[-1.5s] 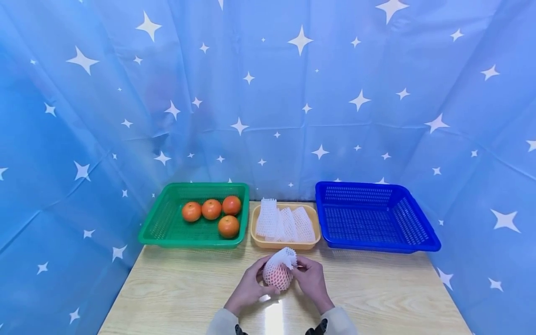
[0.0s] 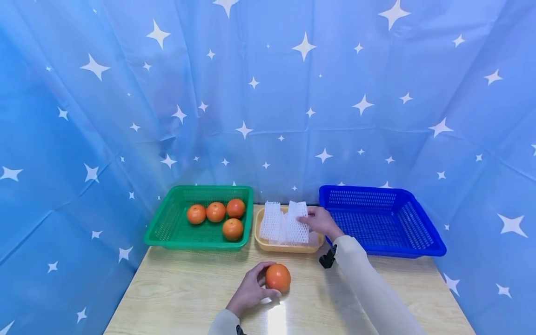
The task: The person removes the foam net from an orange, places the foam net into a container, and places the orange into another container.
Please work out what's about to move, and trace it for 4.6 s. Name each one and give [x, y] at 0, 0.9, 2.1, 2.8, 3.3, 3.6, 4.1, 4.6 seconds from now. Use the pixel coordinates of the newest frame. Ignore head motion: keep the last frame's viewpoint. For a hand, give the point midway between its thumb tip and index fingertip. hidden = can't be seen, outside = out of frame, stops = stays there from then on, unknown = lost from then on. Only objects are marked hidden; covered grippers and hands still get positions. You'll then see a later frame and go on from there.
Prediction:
orange: [278, 278] [278, 279] [245, 244] [214, 214] [209, 216] [209, 221] [210, 230] [212, 231]
left hand: [285, 278] [286, 279] [252, 244] [220, 215] [216, 215] [216, 219] [219, 229] [221, 230]
right hand: [305, 218] [308, 213] [288, 224] [258, 242] [243, 246] stops

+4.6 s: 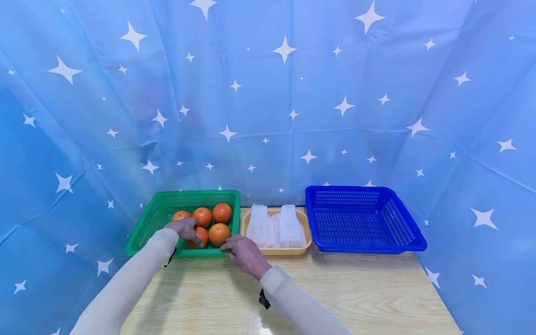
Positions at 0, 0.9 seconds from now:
left hand: [207, 236] [210, 219]

